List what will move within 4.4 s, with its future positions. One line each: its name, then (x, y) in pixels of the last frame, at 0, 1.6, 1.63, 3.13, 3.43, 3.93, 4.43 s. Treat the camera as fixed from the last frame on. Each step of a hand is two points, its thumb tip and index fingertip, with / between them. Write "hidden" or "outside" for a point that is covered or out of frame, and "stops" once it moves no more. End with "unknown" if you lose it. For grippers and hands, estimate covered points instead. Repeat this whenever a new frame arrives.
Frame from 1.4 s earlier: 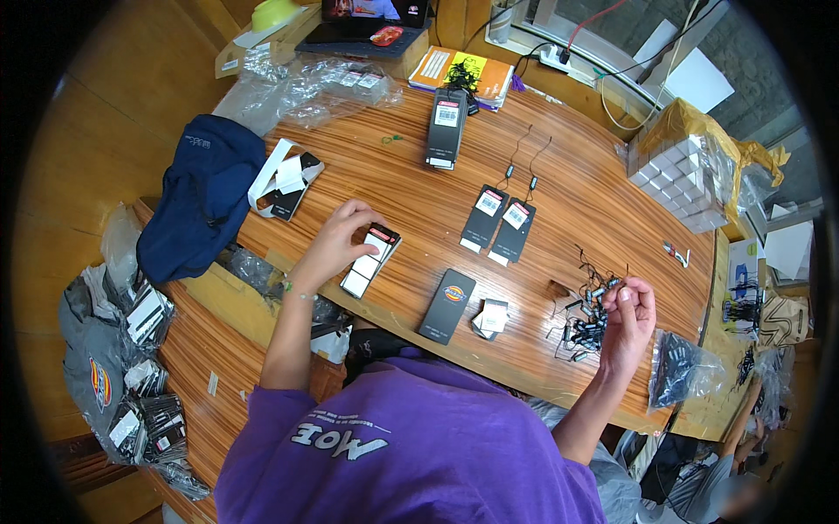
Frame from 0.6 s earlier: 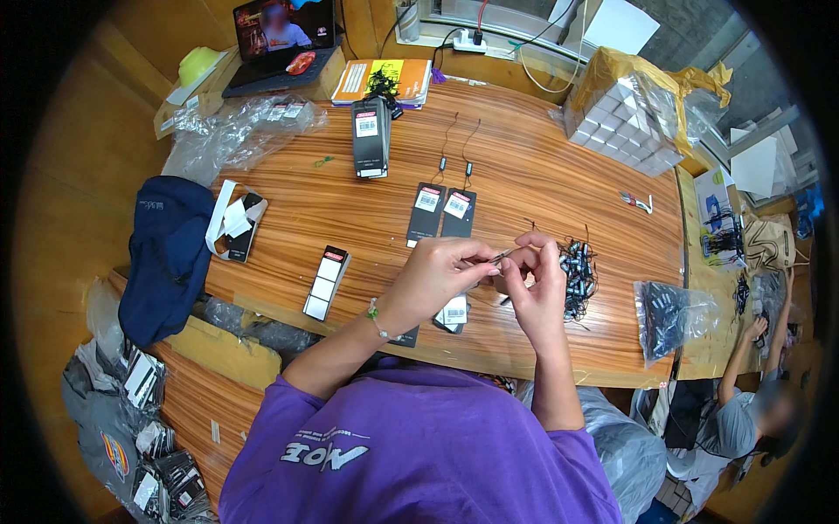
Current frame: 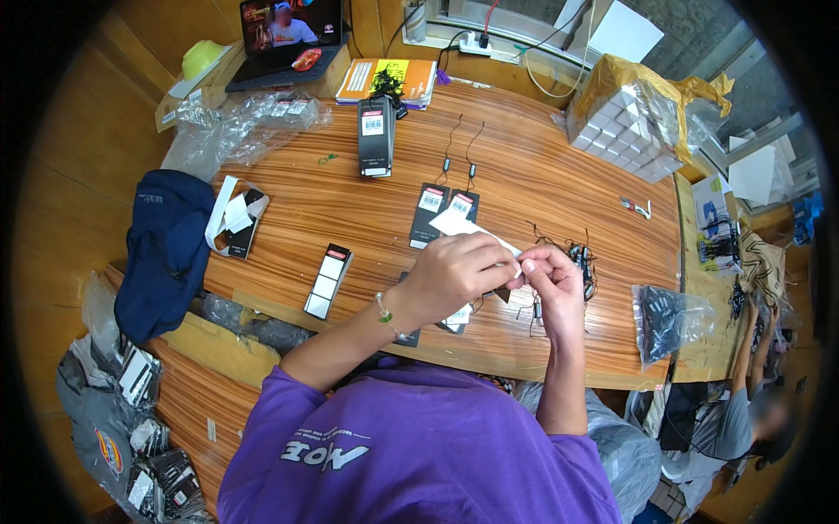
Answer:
black hang tag with barcode label and cord: (499, 291) (479, 271) (479, 281) (469, 286) (467, 286) (464, 255) (427, 219)
left hand: (500, 279)/(510, 270) (489, 253)/(488, 238) (488, 252)/(488, 236) (478, 275)/(485, 260) (476, 242)/(477, 228) (465, 238)/(469, 206) (427, 198)/(432, 181)
right hand: (526, 260)/(520, 257) (531, 243)/(541, 225) (526, 244)/(537, 226) (496, 267)/(504, 250) (480, 248)/(470, 251) (510, 192)/(493, 200) (496, 104)/(483, 105)

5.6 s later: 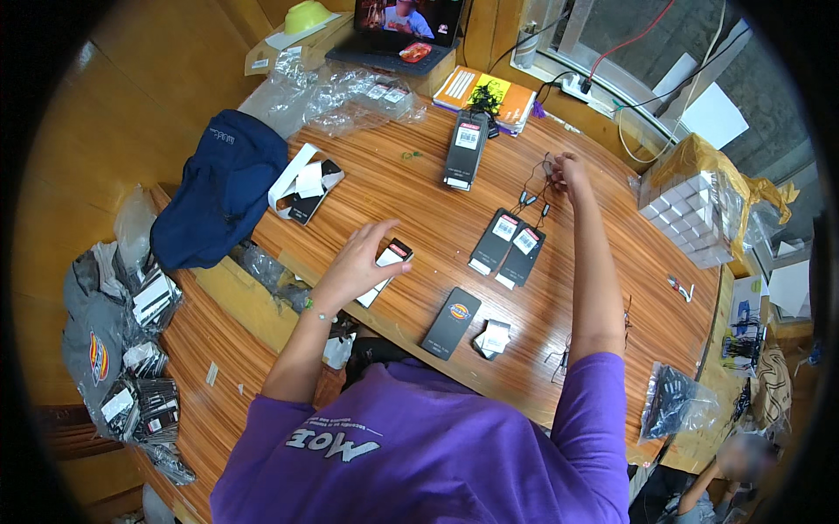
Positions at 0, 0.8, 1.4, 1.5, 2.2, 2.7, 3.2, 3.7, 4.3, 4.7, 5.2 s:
black logo hang tag: (451, 322) (451, 322) (451, 323) (451, 323) (477, 335) (485, 325) (522, 344) (536, 343) (525, 322) (528, 272) (526, 278)
small barcode tag: (496, 337) (494, 334) (501, 333) (501, 331) (490, 324) (489, 311) (527, 336) (542, 338) (530, 317) hidden hidden
black cord with plastic seal: hidden hidden hidden hidden hidden (609, 324) (633, 307) (560, 300) (550, 294) (543, 280) (544, 266)
left hand: (410, 265)/(398, 221) (442, 319)/(457, 263) (447, 327)/(462, 288) (446, 325)/(461, 288) (474, 319)/(480, 303) (475, 307)/(486, 291) (515, 327)/(524, 322) (539, 327)/(548, 322) (524, 305)/(533, 299) (518, 269)/(526, 254) (520, 272)/(528, 258)
right hand: (556, 155)/(553, 154) (503, 328)/(511, 308) (502, 338)/(508, 317) (502, 336)/(508, 318) (495, 326)/(507, 311) (607, 323)/(609, 317) (638, 309)/(642, 293) (561, 305)/(569, 297) (633, 284)/(633, 273) (545, 290)/(550, 293) (541, 281)/(545, 284)

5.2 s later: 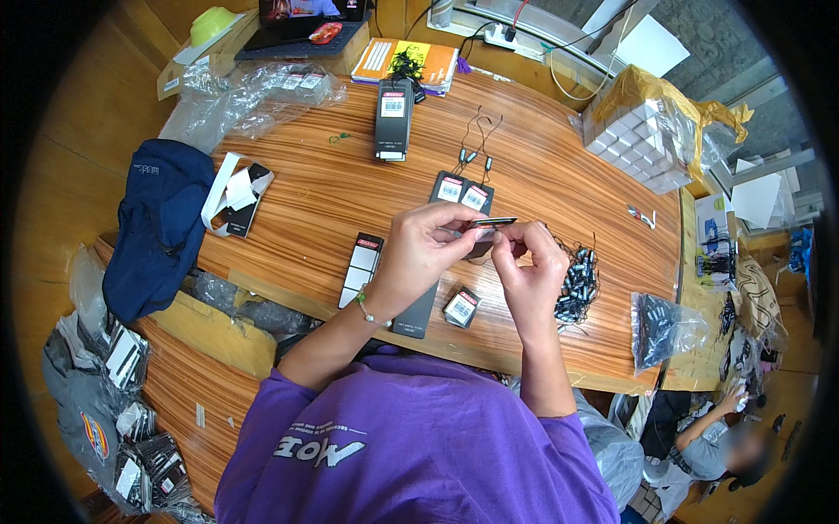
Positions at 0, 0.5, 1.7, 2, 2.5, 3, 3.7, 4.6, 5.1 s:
black logo hang tag: (484, 238) (492, 238) (531, 291) (526, 283) (519, 272) (526, 275) (493, 281) (500, 280) (483, 290)
black cord with plastic seal: (499, 223) (501, 231) (550, 270) (541, 253) (538, 259) (538, 261) (508, 290) hidden hidden
narrow tag with white panels: (362, 269) (362, 269) (362, 269) (362, 269) (359, 274) (354, 267) (461, 275) (510, 259) (430, 206)
left hand: (476, 233)/(481, 218) (484, 247)/(489, 233) (407, 256)/(411, 217) (367, 267)/(370, 230) (362, 254)/(362, 232) (357, 241)/(355, 227) (466, 260)/(460, 242) (501, 272)/(502, 258) (492, 267)/(501, 258)
right hand: (500, 238)/(505, 240) (502, 235)/(505, 232) (609, 254)/(601, 248) (607, 254)/(603, 248) (572, 249)/(577, 237) (568, 255)/(574, 239) (517, 264)/(524, 245) (518, 262)/(538, 245) (517, 250)/(510, 245)

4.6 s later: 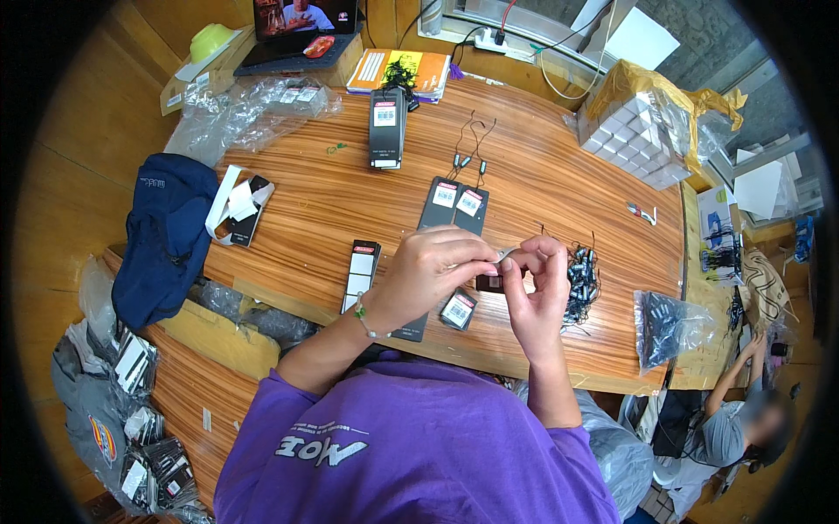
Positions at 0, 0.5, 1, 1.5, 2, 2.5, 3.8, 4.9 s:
black logo hang tag: (490, 280) (474, 291) (483, 270) (496, 275) (470, 249) (473, 258) (459, 283) (475, 248)
small barcode tag: hidden hidden hidden hidden (473, 247) (476, 260) (464, 281) (477, 248)
black cord with plastic seal: hidden hidden (507, 254) (507, 255) (484, 233) (488, 239) (488, 260) (512, 230)
narrow tag with white panels: (496, 258) (415, 209) (462, 239) (495, 243) (449, 267) hidden hidden hidden
left hand: (491, 272)/(491, 258) (481, 267)/(489, 259) (474, 265)/(482, 254) (491, 266)/(494, 242) (474, 240)/(477, 223) (474, 237)/(480, 221) (479, 261)/(482, 250) (501, 282)/(501, 225)
right hand: (509, 262)/(527, 244) (507, 251)/(500, 245) (570, 229)/(563, 230) (588, 228)/(576, 226) (529, 244)/(529, 228) (501, 248)/(512, 234) (491, 267)/(496, 254) (506, 242)/(517, 236)

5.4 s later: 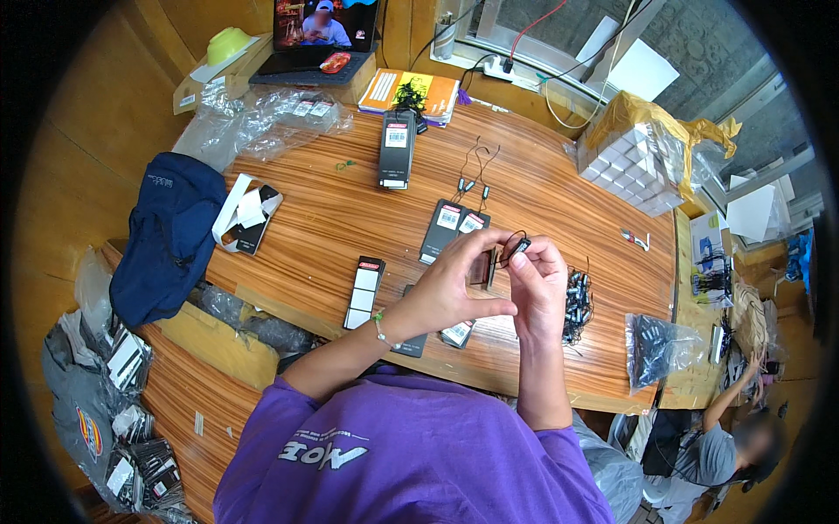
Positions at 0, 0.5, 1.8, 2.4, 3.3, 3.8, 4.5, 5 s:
black logo hang tag: (482, 269) (471, 276) (499, 320) (496, 271) (478, 240) stops
small barcode tag: (476, 272) (472, 274) (501, 304) (490, 253) (472, 226) stops
black cord with plastic seal: (519, 248) (523, 252) (552, 258) (537, 226) (489, 192) stops
black logo hang tag: (409, 342) (409, 342) (409, 342) (409, 342) (409, 342) (409, 342) (409, 342) (425, 310)
left hand: (512, 306)/(506, 238) (503, 295)/(498, 252) (501, 300)/(517, 278) (485, 248)/(495, 232) (467, 221)/(468, 200) (365, 293)/(365, 275) (415, 312)/(417, 279) (417, 309)/(422, 294)
right hand: (513, 259)/(523, 252) (547, 239)/(543, 234) (611, 216)/(605, 210) (608, 197)/(602, 190) (517, 133)/(512, 135) (501, 143)/(500, 147) (461, 328)/(471, 303) (467, 319)/(466, 306)

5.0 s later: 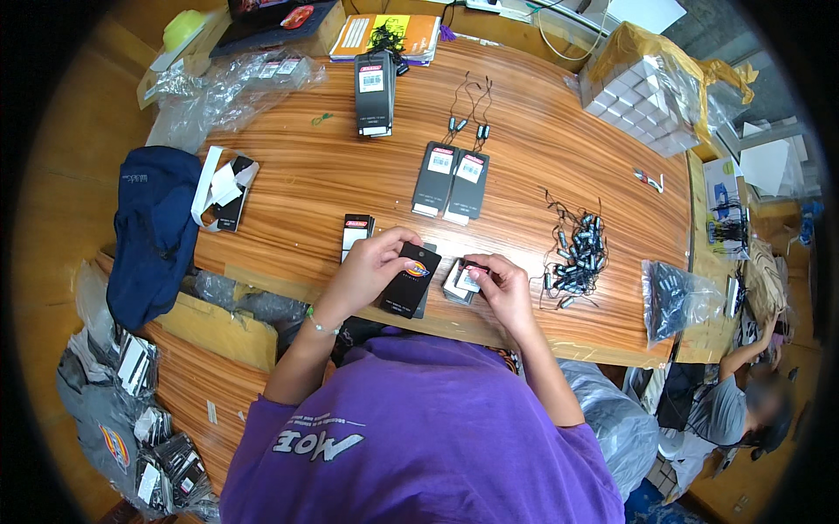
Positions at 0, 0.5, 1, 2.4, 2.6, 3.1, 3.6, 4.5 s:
black logo hang tag: (410, 279) (450, 288) (450, 284) (527, 262) (525, 262) (501, 218) (506, 218) (498, 215)
small barcode tag: (469, 278) (452, 276) (450, 271) hidden hidden (505, 209) (508, 214) hidden
black cord with plastic seal: hidden hidden (567, 238) (533, 245) (539, 243) (534, 214) (522, 204) (517, 213)
left hand: (414, 266)/(418, 249) (442, 272)/(446, 249) (442, 268)/(447, 247) (519, 264)/(527, 254) (515, 268)/(523, 260) (496, 207)/(500, 189) (504, 212)/(506, 196) (506, 226)/(508, 209)
right hand: (471, 272)/(469, 258) (476, 268)/(486, 235) (560, 233)/(569, 235) (537, 235)/(532, 234) (570, 220)/(562, 216) (546, 219)/(547, 218) (523, 219)/(527, 220) (522, 222)/(526, 220)

